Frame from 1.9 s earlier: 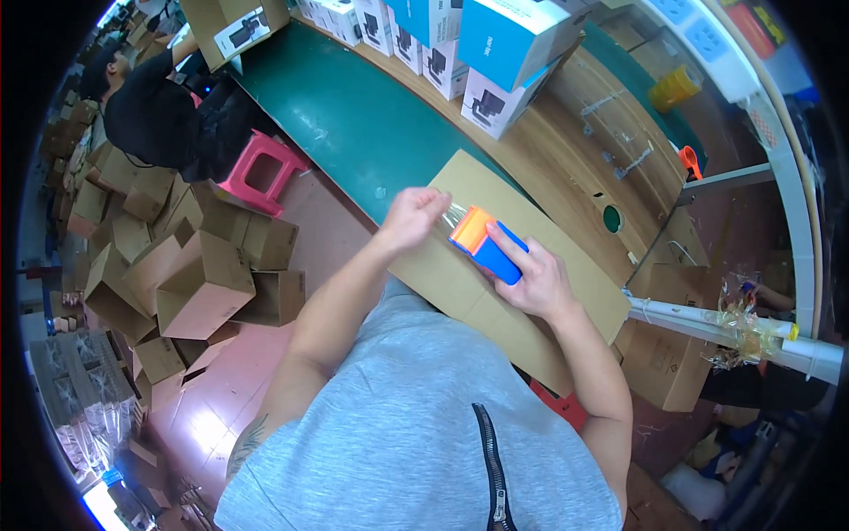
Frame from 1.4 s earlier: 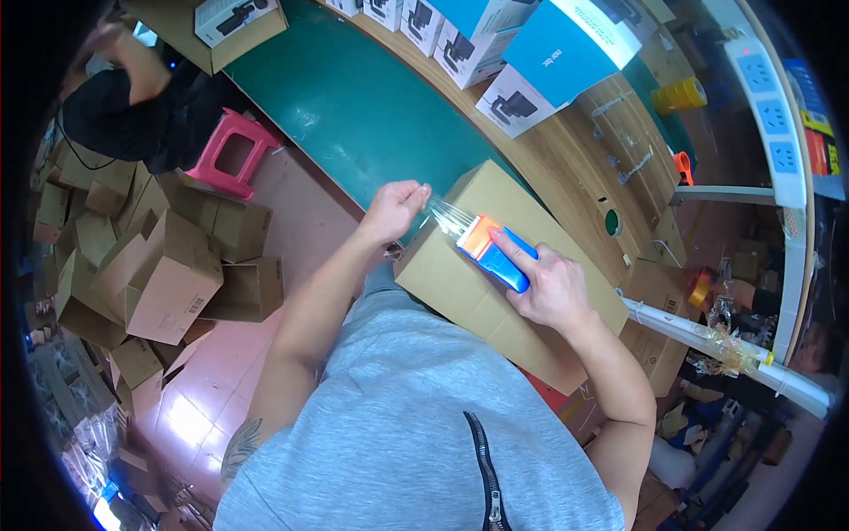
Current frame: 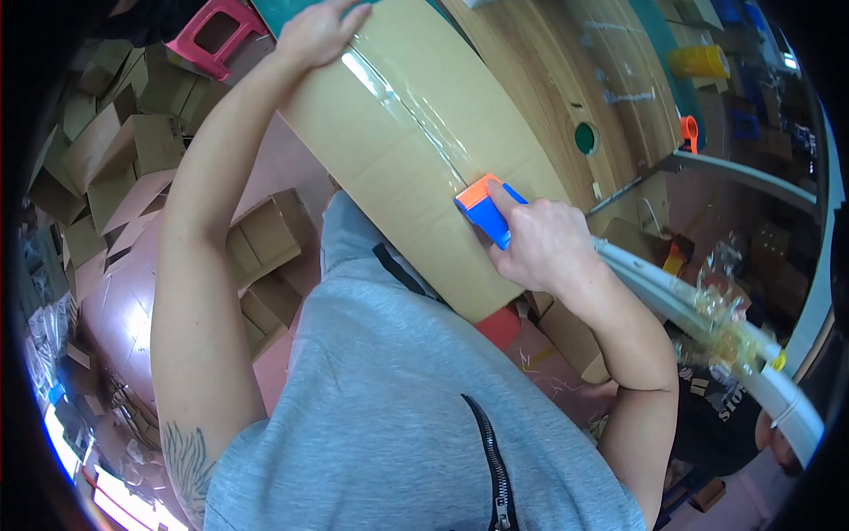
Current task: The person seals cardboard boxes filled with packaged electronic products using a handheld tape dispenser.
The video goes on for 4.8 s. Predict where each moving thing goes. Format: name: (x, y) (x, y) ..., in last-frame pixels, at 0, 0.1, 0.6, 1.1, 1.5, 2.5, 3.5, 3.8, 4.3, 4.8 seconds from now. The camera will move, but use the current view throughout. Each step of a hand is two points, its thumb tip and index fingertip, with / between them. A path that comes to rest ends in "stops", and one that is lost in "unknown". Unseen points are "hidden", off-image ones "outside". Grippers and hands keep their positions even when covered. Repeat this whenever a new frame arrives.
blue and orange tape dispenser: (492, 211) (511, 240) (546, 292) (531, 294) (572, 305) (515, 307) (387, 353) (429, 363) (452, 378) (446, 269)
brown cardboard box: (422, 153) (441, 159) (451, 169) (450, 166) (443, 159) (438, 162) (427, 183) (453, 173) (441, 150) (441, 150)
left hand: (369, 21)/outside (380, 23)/outside (509, 190)/(530, 153) (503, 299)/(526, 275) (568, 240)/(583, 203) (541, 234)/(547, 213) (531, 267)/(539, 235) (423, 304)/(433, 284) (475, 349)/(465, 347) (471, 220)/(457, 235)
right hand: (513, 245)/(512, 199) (527, 272)/(528, 230) (557, 326)/(555, 283) (536, 325)/(541, 304) (587, 308)/(588, 288) (522, 309)/(541, 285) (380, 367)/(399, 335) (420, 365)/(444, 359) (457, 395)/(470, 379) (414, 292)/(466, 268)

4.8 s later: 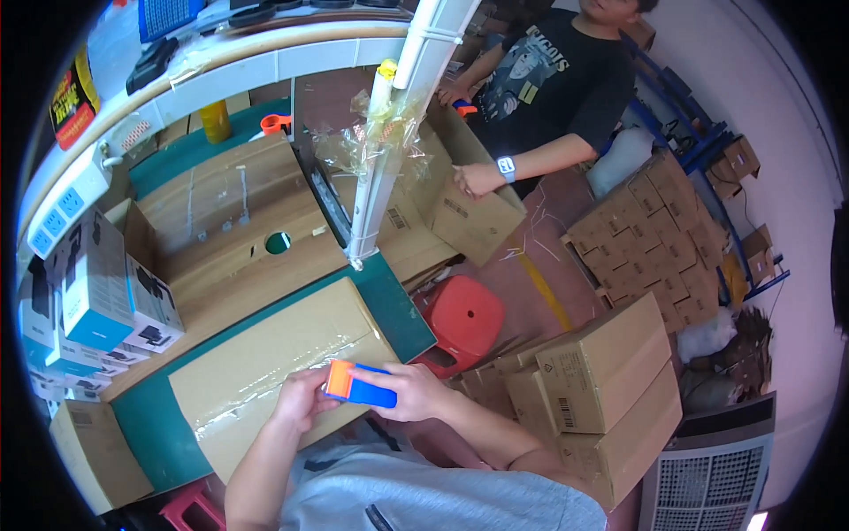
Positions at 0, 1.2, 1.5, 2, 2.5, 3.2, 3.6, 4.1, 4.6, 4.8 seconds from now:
blue and orange tape dispenser: (358, 385) (168, 454) (170, 453) (211, 511) (298, 480) (425, 409) (375, 320) (303, 258) (406, 239) (622, 240)
brown cardboard box: (285, 374) (285, 374) (286, 377) (294, 379) (299, 369) (287, 372) (281, 372) (270, 372) (345, 357) (504, 359)
left hand: (325, 364)/(340, 371) (191, 367)/(197, 363) (220, 379)/(212, 337) (230, 379)/(222, 340) (199, 338)/(200, 335) (209, 446)/(199, 430) (177, 388)/(176, 389) (170, 354)/(193, 357) (253, 206)/(280, 216) (364, 161)/(381, 172)
right hand: (380, 406)/(354, 373) (203, 463)/(205, 431) (206, 464)/(208, 431) (252, 523)/(254, 495) (299, 502)/(302, 486) (435, 414)/(430, 382) (380, 324)/(383, 309) (320, 266)/(321, 263) (400, 250)/(390, 238) (618, 260)/(611, 239)

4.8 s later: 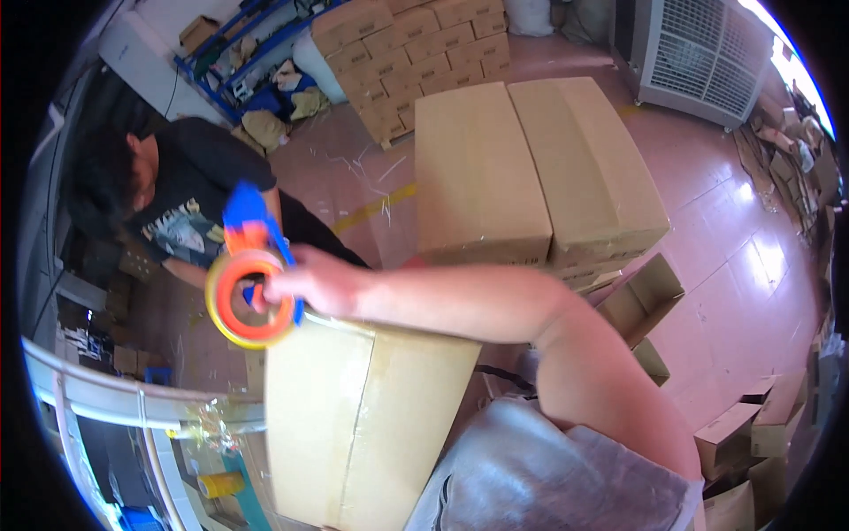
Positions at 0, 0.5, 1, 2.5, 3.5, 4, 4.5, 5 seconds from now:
blue and orange tape dispenser: (253, 276) outside (592, 15) (443, 469) (395, 457) stops
brown cardboard box: (361, 425) (473, 64) (501, 104) (492, 92) stops
left hand: (223, 480)/(235, 451) (268, 132)/(291, 122) (406, 67)/(398, 87) (543, 484)/(541, 487) outside outside outside outside
right hand: (267, 294)/(252, 293) outside (598, 16)/(592, 15) (444, 457)/(451, 461) (402, 386)/(397, 364) stops

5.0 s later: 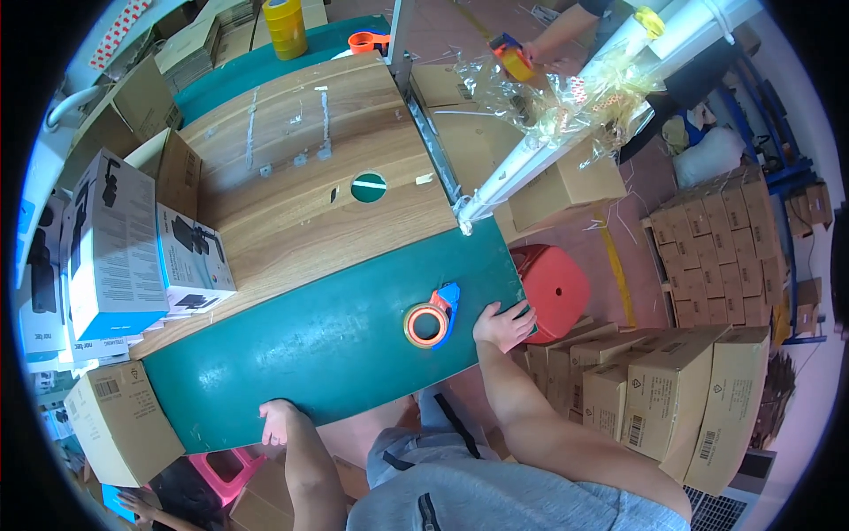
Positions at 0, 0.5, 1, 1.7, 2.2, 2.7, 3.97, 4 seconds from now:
brown cardboard box: (122, 425) (122, 425) (122, 425) (122, 425) (122, 425) (122, 425) (245, 397) (243, 391)
left hand: (261, 397)/(258, 424) (258, 394)/(250, 418) (259, 400)/(250, 425) (269, 412)/(273, 443) (299, 421)/(283, 432) (191, 485)/(184, 487) (148, 423)/(145, 426) (152, 414)/(149, 417)

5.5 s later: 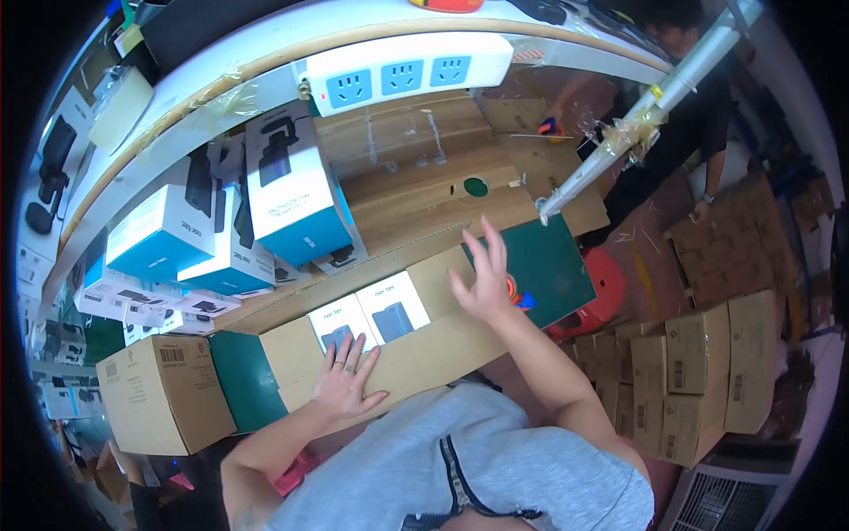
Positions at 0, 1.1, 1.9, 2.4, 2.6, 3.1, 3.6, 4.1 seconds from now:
blue and orange tape dispenser: (519, 295) (519, 295) (538, 291) (501, 310) (516, 318) (553, 313) (461, 312) (468, 308)
brown cardboard box: (378, 339) (389, 337) (384, 341) (380, 347) (395, 346) (416, 325) stops
left hand: (385, 393)/(375, 347) (289, 332)/(257, 320) (418, 296)/(380, 269) (434, 281)/(390, 285) (457, 272)/(415, 275) (468, 297)/(453, 266) (423, 315)/(410, 282) (435, 295)/(447, 304)
right hand: (454, 272)/(466, 232) (488, 283)/(489, 274) (533, 294)/(530, 289) (495, 318)/(500, 295) (510, 325)/(515, 303) (542, 318)/(543, 301) (462, 316)/(470, 284) (463, 315)/(475, 286)

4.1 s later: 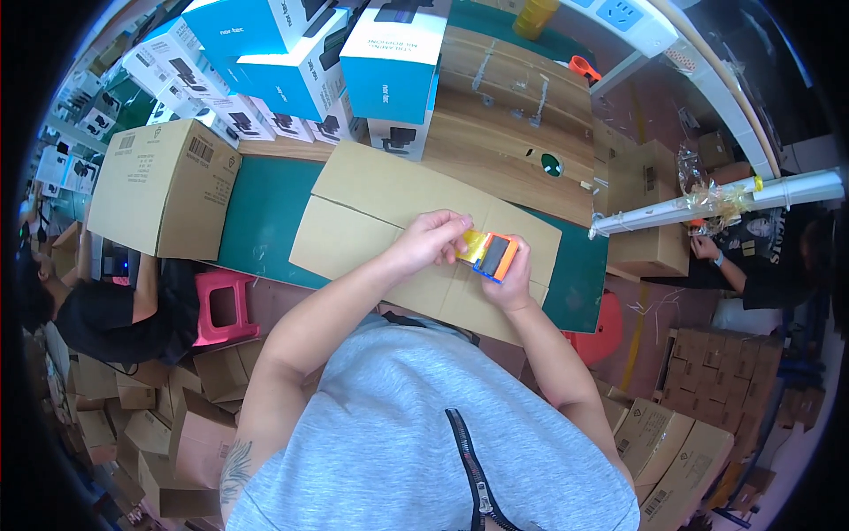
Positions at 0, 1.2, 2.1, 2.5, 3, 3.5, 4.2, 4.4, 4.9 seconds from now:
blue and orange tape dispenser: (487, 252) (353, 202) (339, 209) (463, 252) (513, 273) (553, 287) (569, 296) (586, 305) (571, 293)
brown cardboard box: (424, 239) (424, 239) (419, 245) (417, 255) hidden hidden (442, 254) (445, 249) (432, 247)
left hand: (467, 217)/(470, 236) (329, 186)/(330, 196) (347, 171)/(338, 179) (328, 172)/(298, 181) unknown
right hand: (476, 259)/(505, 237) (398, 219)/(364, 190) (373, 211)/(375, 203) (461, 243)/(457, 232) (514, 267)/(504, 254) (557, 283)/(544, 269) (578, 303)/(561, 282) (588, 310)/(569, 285) (568, 295)/(560, 276)

